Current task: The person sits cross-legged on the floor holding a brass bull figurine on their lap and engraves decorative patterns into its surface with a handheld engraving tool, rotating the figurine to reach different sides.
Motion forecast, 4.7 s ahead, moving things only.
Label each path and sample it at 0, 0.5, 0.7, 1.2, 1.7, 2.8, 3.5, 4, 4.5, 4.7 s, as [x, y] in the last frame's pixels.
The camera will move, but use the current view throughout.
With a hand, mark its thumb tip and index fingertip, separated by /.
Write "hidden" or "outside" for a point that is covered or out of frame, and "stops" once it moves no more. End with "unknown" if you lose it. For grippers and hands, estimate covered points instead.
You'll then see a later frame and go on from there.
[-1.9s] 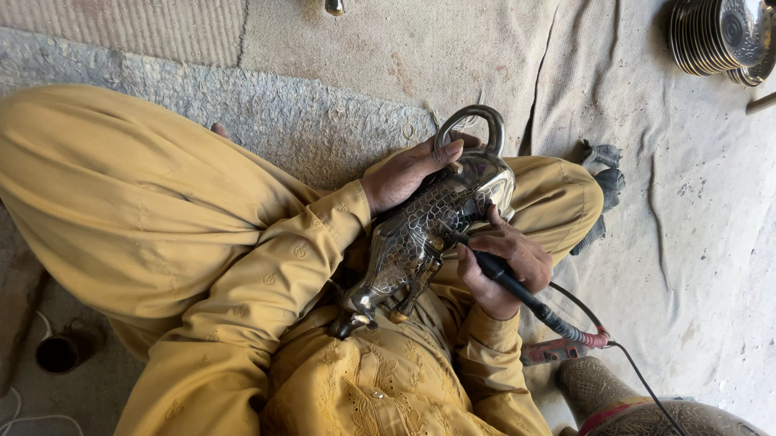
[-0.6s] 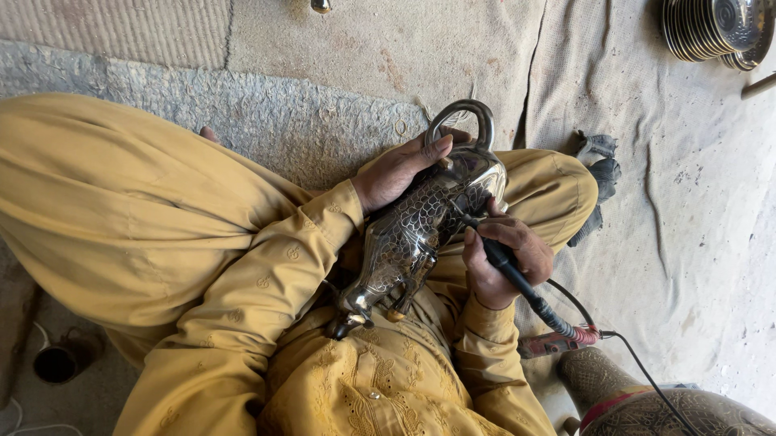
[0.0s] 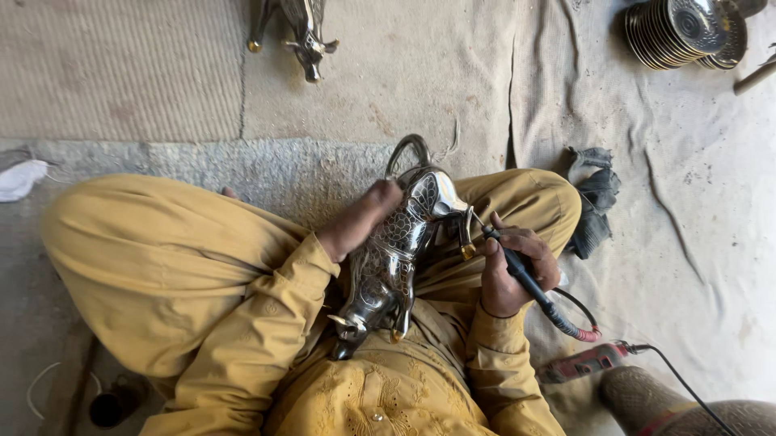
engraved brass bull figurine: [395, 248] [393, 244] [417, 210] [413, 203] [419, 182] stops
black pen-shaped engraving tool: [527, 280] [554, 288] [607, 319] [566, 288] [526, 263] [519, 258] [527, 258] stops
left hand: [388, 179]/[388, 209] [437, 241]/[410, 179] [462, 221]/[447, 140] [417, 227]/[462, 176] [428, 224]/[454, 160] stops
right hand: [494, 235]/[503, 240] [520, 245]/[532, 248] [583, 281]/[594, 280] [532, 249]/[547, 251] [494, 221]/[508, 228] [478, 219]/[489, 224] [493, 220]/[507, 227] [489, 217]/[501, 226] [481, 223]/[492, 230] [482, 224]/[492, 232]

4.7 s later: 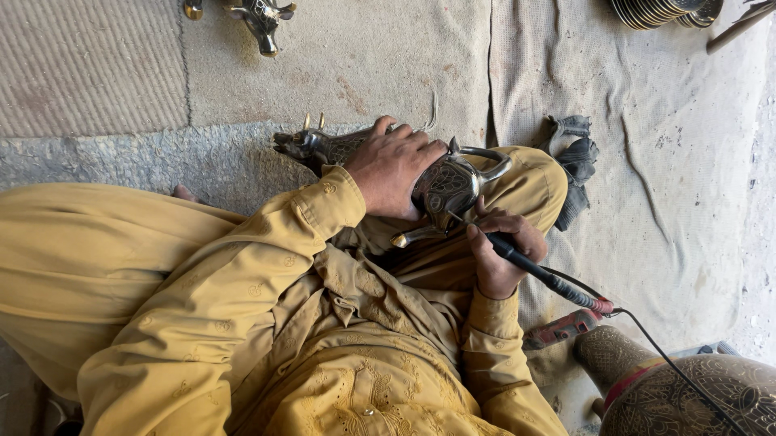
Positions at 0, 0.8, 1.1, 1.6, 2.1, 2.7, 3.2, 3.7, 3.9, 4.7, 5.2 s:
black pen-shaped engraving tool: [523, 263] [520, 261] [521, 256] [520, 259] [525, 256] [521, 257] [520, 261] [513, 267] [504, 268] [501, 262] [504, 261]
right hand: [474, 223]/[485, 231] [474, 221]/[485, 228] [483, 213]/[496, 221] [474, 219]/[485, 224] [489, 214]/[503, 222] [481, 218]/[493, 224] [477, 221]/[487, 227] [475, 224]/[484, 230] [464, 227]/[473, 231] [459, 220]/[471, 221] [464, 221]/[475, 227]

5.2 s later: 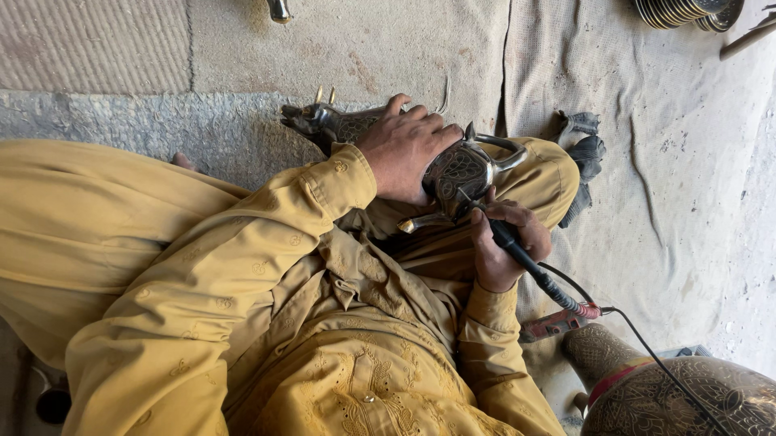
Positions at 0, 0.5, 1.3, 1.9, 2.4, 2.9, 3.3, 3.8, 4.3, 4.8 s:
engraved brass bull figurine: [410, 153] [409, 152] [409, 151] [409, 151] [409, 150] [409, 151] [409, 151] [408, 151] [410, 160] [404, 188]
black pen-shaped engraving tool: [518, 252] [518, 252] [517, 259] [524, 256] [520, 261] [525, 257] [521, 263] [526, 265] [536, 262] [553, 273]
left hand: [422, 203]/[457, 131] [422, 203]/[458, 129] [421, 201]/[456, 131] [422, 203]/[457, 129] [421, 203]/[458, 130] [422, 203]/[456, 130] [420, 202]/[457, 129] [422, 203]/[457, 130] [423, 207]/[454, 134] [420, 243]/[441, 154]
right hand: [478, 209]/[490, 215] [479, 210]/[488, 216] [467, 214]/[478, 220] [482, 211]/[491, 218] [470, 219]/[481, 223] [482, 215]/[491, 224] [470, 224]/[479, 228] [475, 227]/[485, 232] [495, 226]/[507, 229] [517, 239]/[527, 240]

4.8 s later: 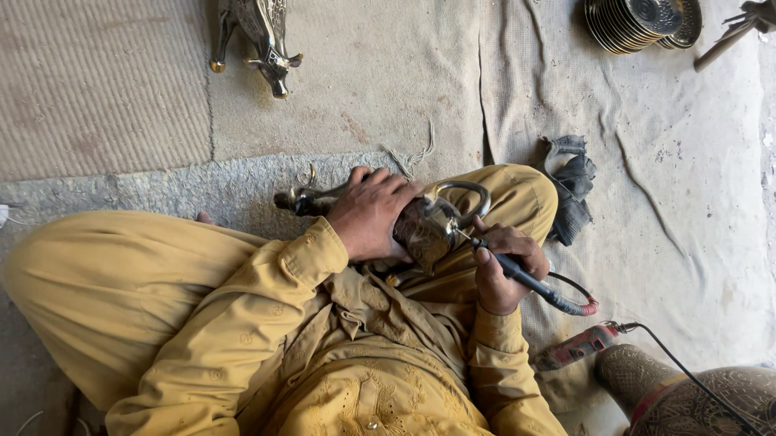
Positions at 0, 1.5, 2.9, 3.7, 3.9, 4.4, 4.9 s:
engraved brass bull figurine: [388, 218] [368, 212] [354, 145] [367, 237] [369, 231] [369, 225] [369, 223]
black pen-shaped engraving tool: [521, 276] [460, 296] [523, 251] [486, 266] [486, 258] [492, 237] [490, 231]
left hand: [409, 266]/[417, 185] [379, 226]/[392, 190] [404, 145]/[378, 71] [385, 258]/[378, 150] [389, 249]/[380, 144] [386, 240]/[377, 146] [380, 237]/[376, 150]
right hand: [484, 248]/[495, 249] [417, 257]/[429, 259] [478, 211]/[491, 213] [425, 209]/[452, 215] [437, 218]/[460, 219] [437, 195]/[452, 196] [430, 192]/[447, 194]

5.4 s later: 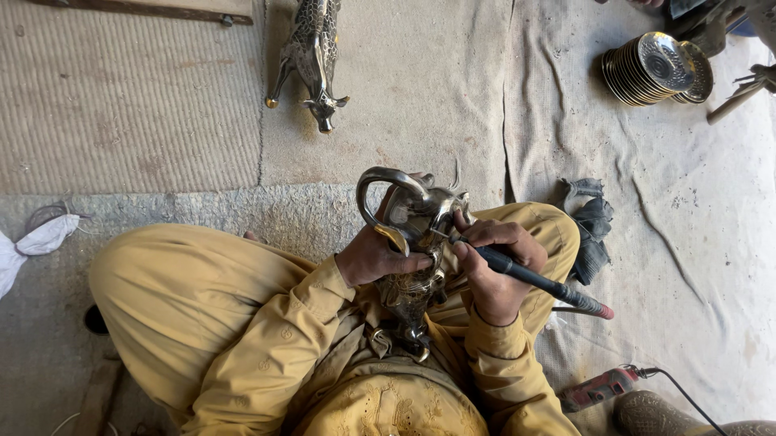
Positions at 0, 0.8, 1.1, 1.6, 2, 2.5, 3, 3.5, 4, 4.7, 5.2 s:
black pen-shaped engraving tool: [524, 274] [520, 271] [520, 271] [501, 283] [510, 280] [514, 270] [517, 270] [513, 270] [507, 271] [503, 277] [504, 281]
left hand: [424, 268]/[427, 204] [438, 260]/[437, 225] [438, 260]/[436, 226] [437, 258]/[436, 220] [428, 269]/[431, 220] [411, 263]/[421, 192] [412, 261]/[423, 194] [412, 262]/[424, 197] [411, 262]/[420, 187] [412, 263]/[422, 196] [414, 263]/[424, 212]
right hand: [460, 242]/[476, 246] [478, 229]/[490, 232] [479, 227]/[491, 230] [444, 238]/[461, 241] [468, 243]/[480, 245] [470, 233]/[483, 233] [468, 232]/[479, 236] [464, 232]/[476, 232] [461, 234]/[473, 235] [446, 239]/[463, 240] [448, 246]/[464, 248]

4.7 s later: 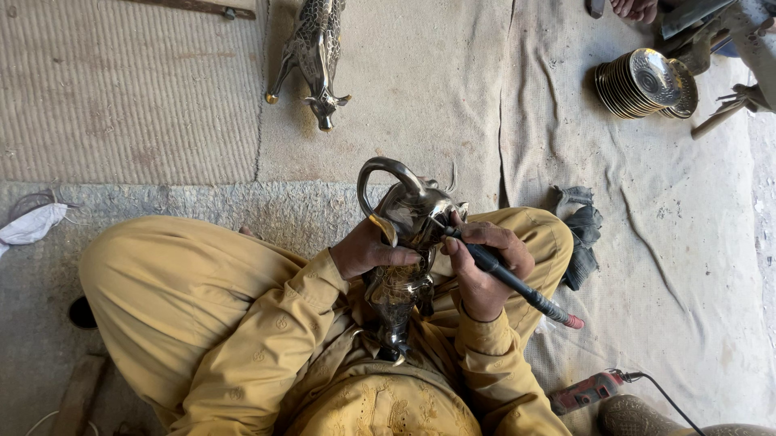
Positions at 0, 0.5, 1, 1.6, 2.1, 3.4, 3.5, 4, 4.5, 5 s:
black pen-shaped engraving tool: [506, 276] [507, 280] [503, 282] [504, 294] [503, 278] [508, 277] [509, 276] [510, 275] [504, 274] [509, 267]
left hand: [414, 261]/[425, 196] [416, 262]/[426, 212] [414, 261]/[426, 206] [420, 262]/[420, 191] [435, 259]/[428, 189] [436, 261]/[432, 216] [435, 258]/[422, 185] [434, 258]/[428, 195] [437, 249]/[430, 218] [437, 249]/[431, 219]
right hand: [450, 237]/[467, 239] [453, 244]/[468, 246] [445, 248]/[460, 246] [452, 253]/[468, 255] [460, 233]/[475, 240] [457, 239]/[472, 243] [461, 240]/[474, 244] [466, 239]/[480, 243] [458, 235]/[472, 239] [462, 229]/[476, 234]

